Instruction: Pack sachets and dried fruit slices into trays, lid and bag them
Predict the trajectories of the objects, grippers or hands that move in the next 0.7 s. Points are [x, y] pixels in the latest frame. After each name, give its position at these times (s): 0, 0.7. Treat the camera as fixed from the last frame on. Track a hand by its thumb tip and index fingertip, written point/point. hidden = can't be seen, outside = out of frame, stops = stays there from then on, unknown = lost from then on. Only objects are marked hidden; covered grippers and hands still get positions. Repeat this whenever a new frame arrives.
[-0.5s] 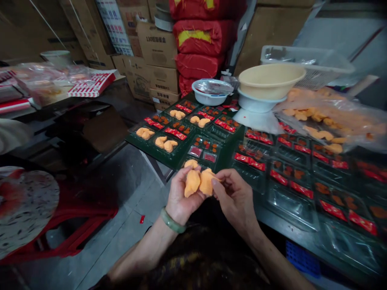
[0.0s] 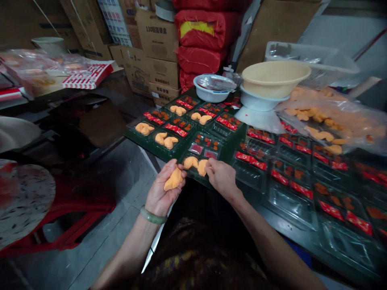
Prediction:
orange dried fruit slice: [173, 180] [233, 169]
left hand: [175, 166]/[175, 163] [208, 163]/[204, 159]
right hand: [208, 167]/[207, 170] [239, 170]/[236, 165]

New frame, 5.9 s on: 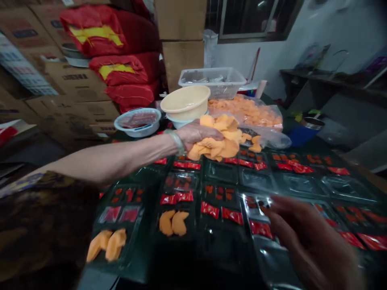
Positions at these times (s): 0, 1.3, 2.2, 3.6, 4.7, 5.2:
handful of orange dried fruit slices: [218, 139] hidden [193, 254] [180, 220] outside [261, 271]
orange dried fruit slice: hidden [194, 231] hidden [210, 241] stops
orange dried fruit slice: hidden hidden [222, 265] [225, 246] hidden hidden
orange dried fruit slice: hidden hidden hidden hidden outside [330, 288]
right hand: [258, 219]/[261, 200] [209, 244]/[211, 247] outside/[232, 274] [232, 245]/[234, 257] [312, 286]/[296, 254] outside

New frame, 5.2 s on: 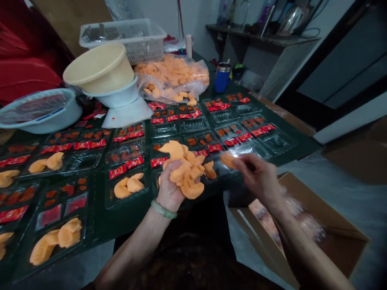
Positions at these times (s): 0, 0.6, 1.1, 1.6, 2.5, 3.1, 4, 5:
handful of orange dried fruit slices: [185, 168] [216, 179] [220, 171] [228, 171] [227, 153] [227, 150] [230, 148] [219, 152]
orange dried fruit slice: hidden [243, 141] [246, 147] [248, 151] stops
orange dried fruit slice: hidden hidden hidden [251, 168] [239, 153] stops
orange dried fruit slice: hidden hidden hidden hidden [231, 169] [251, 156] [270, 143] [270, 143]
left hand: [183, 160]/[190, 154] [221, 171]/[220, 165] [224, 158]/[221, 157] [227, 152]/[232, 155] [219, 137]/[233, 139] [223, 139]/[228, 139] [227, 138]/[233, 136] [217, 137]/[225, 138]
right hand: [232, 161]/[233, 162] [257, 135]/[255, 136] [242, 142]/[244, 148] [261, 163]/[261, 164] [239, 177]/[244, 172] [270, 133]/[267, 136] [251, 156]/[249, 144] [227, 163]/[218, 150]

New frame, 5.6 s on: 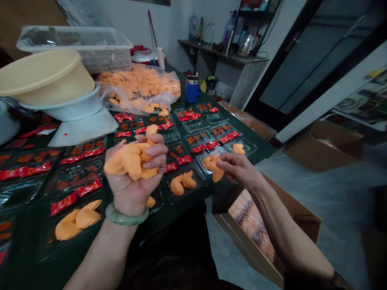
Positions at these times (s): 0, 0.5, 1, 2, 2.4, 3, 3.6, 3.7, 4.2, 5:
handful of orange dried fruit slices: [133, 158] [151, 165] [167, 171] [146, 172] [151, 169] [157, 165] [157, 163] [157, 163] [177, 167] [176, 155]
orange dried fruit slice: [218, 171] [234, 155] [245, 146] [238, 145] stops
orange dried fruit slice: hidden hidden hidden hidden hidden hidden hidden hidden [192, 133] [208, 118]
left hand: [128, 141]/[138, 140] [150, 156]/[154, 151] [167, 159]/[171, 156] [150, 158]/[153, 158] unknown
right hand: [216, 163]/[218, 166] [254, 143]/[254, 145] [251, 146]/[248, 147] [190, 122]/[193, 125] [149, 169]/[149, 153] [199, 120]/[196, 121] [197, 125]/[197, 126] [185, 130]/[185, 128] [194, 131]/[190, 131] [181, 152]/[180, 154]

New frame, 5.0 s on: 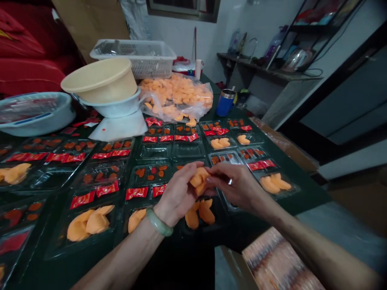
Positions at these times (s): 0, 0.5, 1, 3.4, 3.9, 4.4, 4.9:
handful of orange dried fruit slices: [199, 180] [194, 183] [165, 181] hidden hidden hidden hidden
orange dried fruit slice: hidden [256, 133] [249, 138] [246, 139] stops
small bunch of orange dried fruit slices: hidden hidden hidden [161, 126] [152, 133] [130, 144] [153, 158]
orange dried fruit slice: hidden hidden hidden hidden [165, 128] [180, 152] [180, 152]
left hand: [200, 170]/[203, 165] [200, 178]/[198, 172] [166, 181]/[164, 169] [163, 116]/[164, 117] [154, 121]/[159, 122] [136, 138]/[138, 136] [163, 147]/[163, 145]
right hand: [207, 180]/[205, 180] [264, 131]/[262, 132] [255, 134]/[254, 135] [160, 122]/[164, 117] [164, 128]/[170, 121] [181, 147]/[177, 148] [172, 146]/[174, 145]

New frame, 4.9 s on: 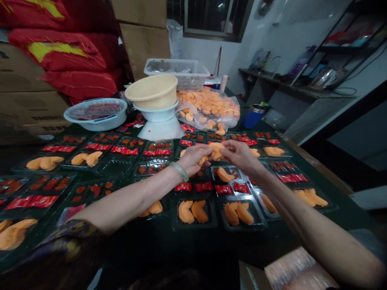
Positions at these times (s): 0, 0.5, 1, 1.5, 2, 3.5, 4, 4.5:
small bunch of orange dried fruit slices: [204, 158] [186, 151] [195, 149] hidden hidden [193, 155] stops
orange dried fruit slice: [216, 150] [223, 156] stops
orange dried fruit slice: [225, 175] [225, 175] [224, 171] [226, 170] [155, 153] [145, 158] [146, 166] hidden
left hand: [212, 150]/[211, 148] [186, 145]/[191, 146] [194, 150]/[193, 145] [201, 156]/[199, 154] [153, 147]/[157, 145] [144, 162]/[143, 166] [142, 166]/[142, 170] [155, 146]/[157, 153]
right hand: [219, 150]/[219, 149] [225, 153]/[221, 150] [224, 169]/[226, 174] [227, 166]/[228, 169] [154, 151]/[157, 150] unknown

